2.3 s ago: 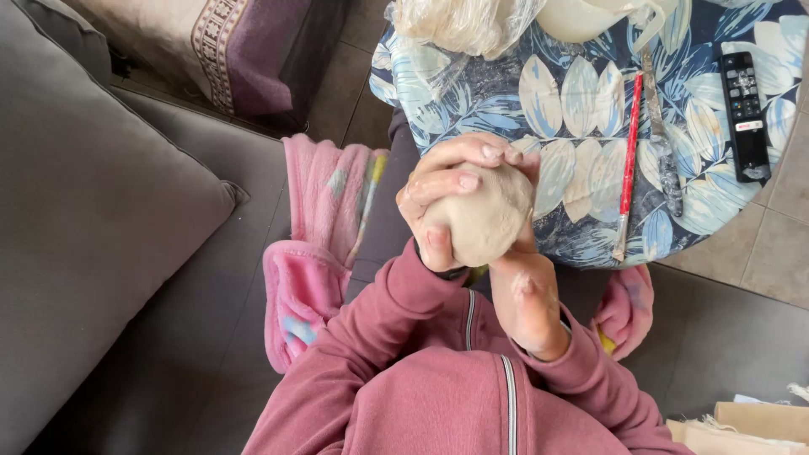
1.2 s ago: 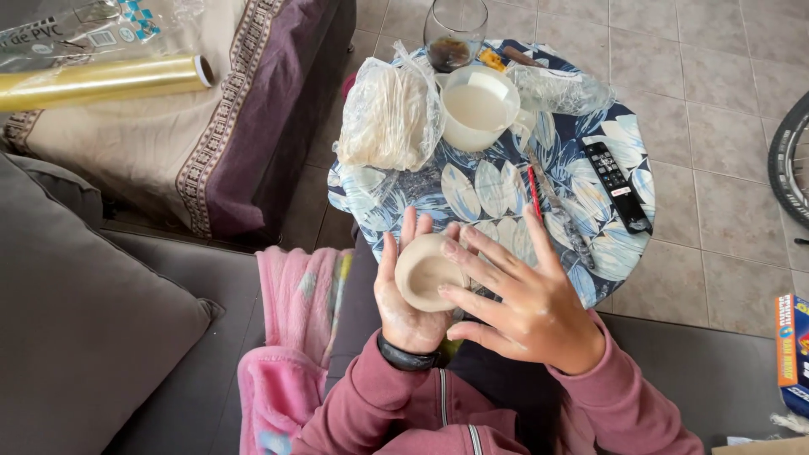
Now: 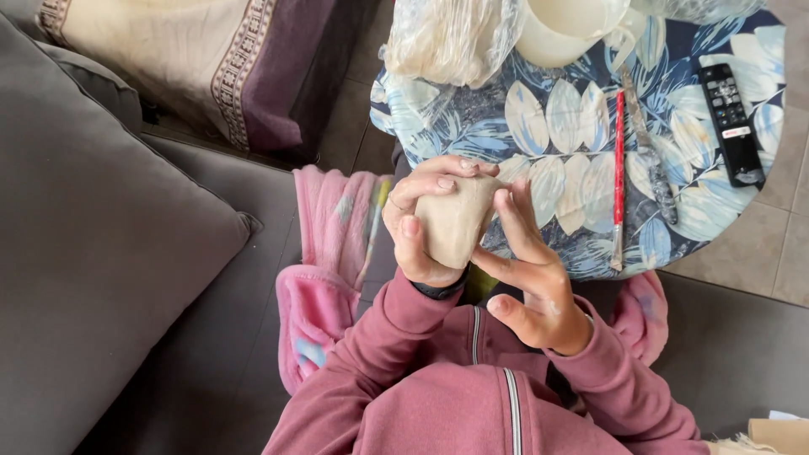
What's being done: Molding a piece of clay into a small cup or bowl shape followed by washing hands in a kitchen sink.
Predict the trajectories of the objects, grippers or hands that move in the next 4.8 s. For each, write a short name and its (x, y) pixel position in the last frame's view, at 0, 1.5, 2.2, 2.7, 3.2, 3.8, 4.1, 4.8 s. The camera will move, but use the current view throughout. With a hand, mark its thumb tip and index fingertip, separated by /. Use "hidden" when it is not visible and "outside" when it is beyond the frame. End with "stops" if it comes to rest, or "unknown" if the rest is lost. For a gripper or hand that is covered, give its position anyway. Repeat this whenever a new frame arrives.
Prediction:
small beige clay cup: (456, 221) (519, 207) (448, 186) (477, 207) (470, 218) (464, 234) (473, 238) (514, 195)
left hand: (418, 221)/(451, 191) (539, 278)/(453, 170) (392, 164)/(447, 126) (442, 174)/(493, 150) (419, 182)/(474, 157) (412, 222)/(452, 187) (423, 242)/(467, 203) (500, 188)/(489, 114)
right hand: (490, 299)/(460, 246) (525, 247)/(530, 238) (532, 268)/(526, 220) (511, 238)/(491, 207) (503, 264)/(477, 223) (493, 302)/(456, 260) (527, 301)/(471, 272) (518, 212)/(526, 141)

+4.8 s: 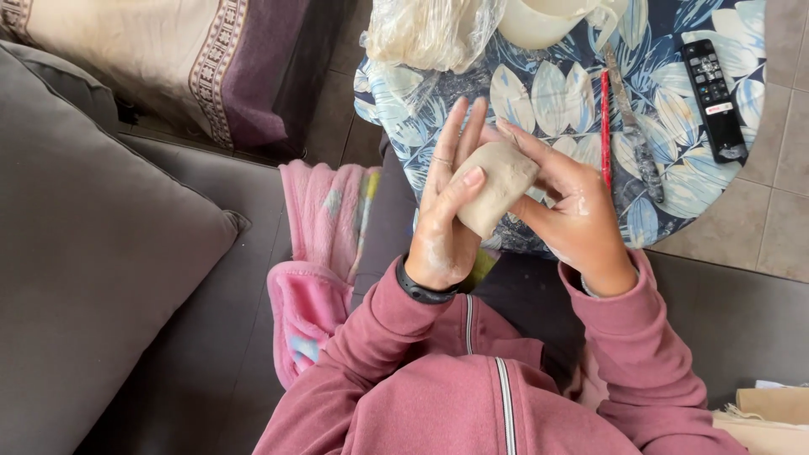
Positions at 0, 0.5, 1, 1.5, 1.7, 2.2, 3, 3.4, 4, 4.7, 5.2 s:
small beige clay cup: (494, 186) (516, 198) (506, 187) (498, 183) (495, 183) (510, 192) (513, 189) (509, 185) (518, 190) stops
left hand: (478, 179)/(466, 104) (519, 202)/(514, 127) (485, 178)/(475, 113) (479, 171)/(456, 116) (470, 165)/(449, 115) (493, 172)/(481, 118) (484, 172)/(473, 125) (468, 168)/(459, 127) (484, 173)/(477, 128) (493, 169)/(478, 122) (482, 154)/(505, 110)
right hand: (499, 202)/(503, 130) (530, 181)/(527, 146) (525, 183)/(523, 134) (532, 179)/(520, 124) (522, 184)/(517, 109) (528, 178)/(528, 147) (533, 174)/(528, 142) (520, 191)/(518, 122) (536, 161)/(524, 142) (542, 157)/(534, 136) (536, 177)/(532, 111)

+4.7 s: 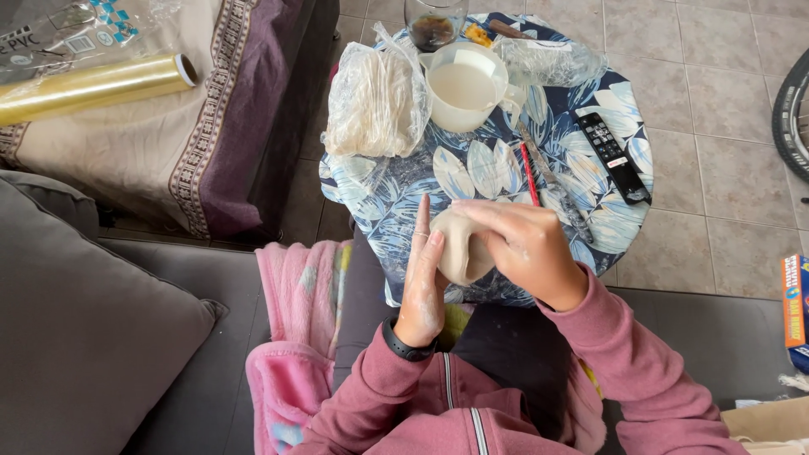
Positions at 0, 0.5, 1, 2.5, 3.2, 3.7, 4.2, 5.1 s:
small beige clay cup: (460, 246) (457, 244) (462, 267) (460, 274) (440, 260) (440, 245) (451, 264) (447, 258)
left hand: (434, 233)/(420, 196) (421, 223)/(436, 187) (404, 221)/(431, 182) (414, 216)/(444, 199) (407, 267)/(391, 213) (400, 239)/(360, 196) (414, 242)/(380, 195) (420, 231)/(405, 192)
right hand: (469, 220)/(458, 204) (467, 236)/(453, 186) (453, 257)/(440, 228) (452, 262)/(432, 245) (441, 247)/(426, 215) (444, 247)/(431, 184) (446, 249)/(431, 232) (443, 226)/(423, 217)

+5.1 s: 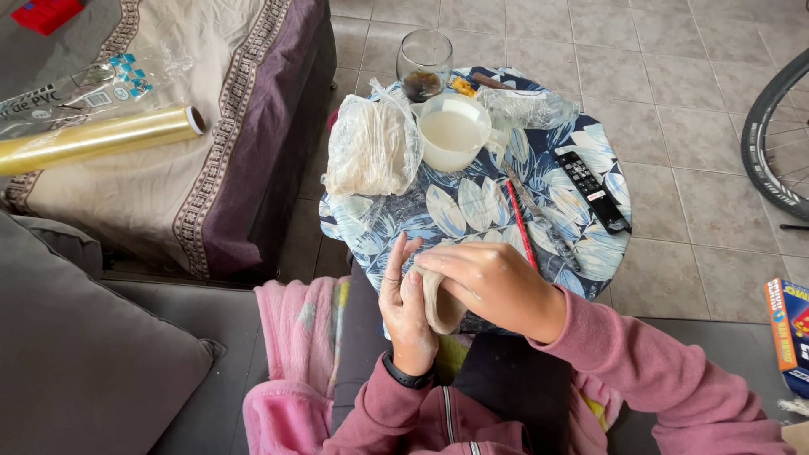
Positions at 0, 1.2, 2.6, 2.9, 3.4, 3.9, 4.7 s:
small beige clay cup: (440, 298) (435, 298) (394, 300) (408, 312) (384, 305) (388, 308) (391, 321)
left hand: (414, 273)/(398, 235) (409, 282)/(390, 243) (420, 302)/(357, 281) (435, 326)/(383, 282) (362, 305)/(346, 294) (355, 313)/(383, 278) (349, 313)/(371, 283)
right hand: (435, 267)/(416, 259) (434, 270)/(415, 262) (429, 305)/(417, 265) (451, 323)/(405, 276) (447, 383)/(407, 323) (424, 391)/(400, 303) (482, 413)/(427, 321)

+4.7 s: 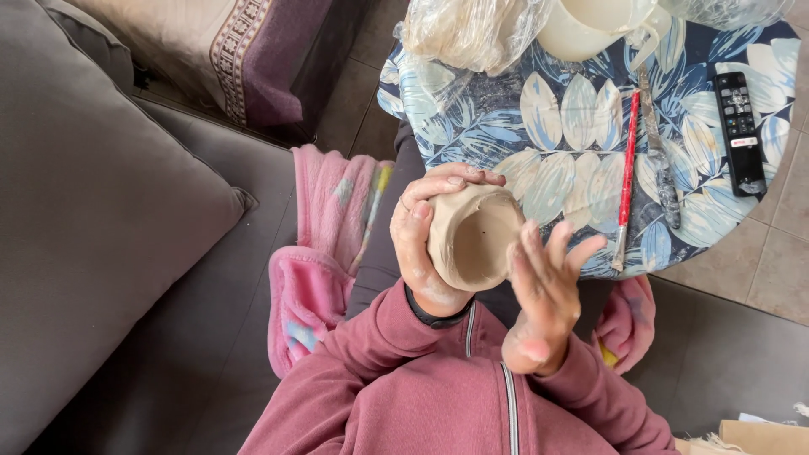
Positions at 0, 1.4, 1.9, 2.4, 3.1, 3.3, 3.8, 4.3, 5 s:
small beige clay cup: (477, 236) (483, 201) (486, 232) (525, 219) (492, 203) (485, 208) (523, 235) (544, 193) (517, 222)
left hand: (425, 212)/(464, 184) (448, 167)/(486, 152) (452, 208)/(479, 202) (523, 250)/(525, 246) (438, 158)/(481, 149) (436, 164)/(470, 163) (504, 242)/(513, 233) (518, 249)/(524, 92) (474, 175)/(502, 179)
right hand: (550, 363)/(504, 243) (516, 256)/(487, 192) (511, 296)/(474, 247) (512, 270)/(502, 231) (522, 306)/(499, 213) (539, 290)/(508, 203) (543, 275)/(505, 203) (593, 234)/(544, 212) (641, 260)/(587, 151)

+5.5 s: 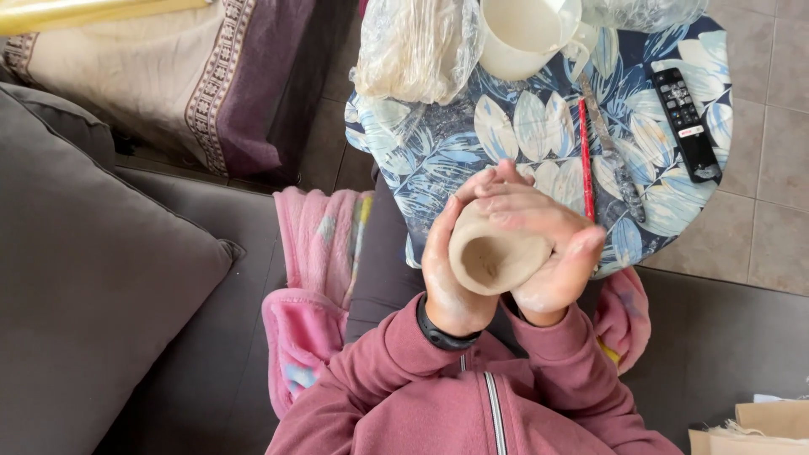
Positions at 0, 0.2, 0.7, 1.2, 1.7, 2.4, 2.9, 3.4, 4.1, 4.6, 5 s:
small beige clay cup: (497, 249) (517, 215) (513, 185) (523, 187) (522, 184) stops
left hand: (453, 204)/(486, 174) (471, 215)/(481, 149) (517, 178)/(511, 133) (509, 182)/(515, 139) (518, 193)/(502, 152) (549, 212)/(518, 121) (536, 247)/(502, 120) (531, 250)/(493, 110) (532, 221)/(497, 146) (541, 224)/(491, 136) (526, 221)/(504, 201)
right hand: (607, 236)/(500, 229) (603, 168)/(534, 174) (541, 151)/(523, 121) (548, 168)/(537, 138) (529, 152)/(524, 142) (568, 207)/(547, 160) (607, 223)/(589, 168) (559, 202)/(541, 153) (521, 214)/(485, 189) (561, 237)/(530, 203) (568, 205)/(537, 162)

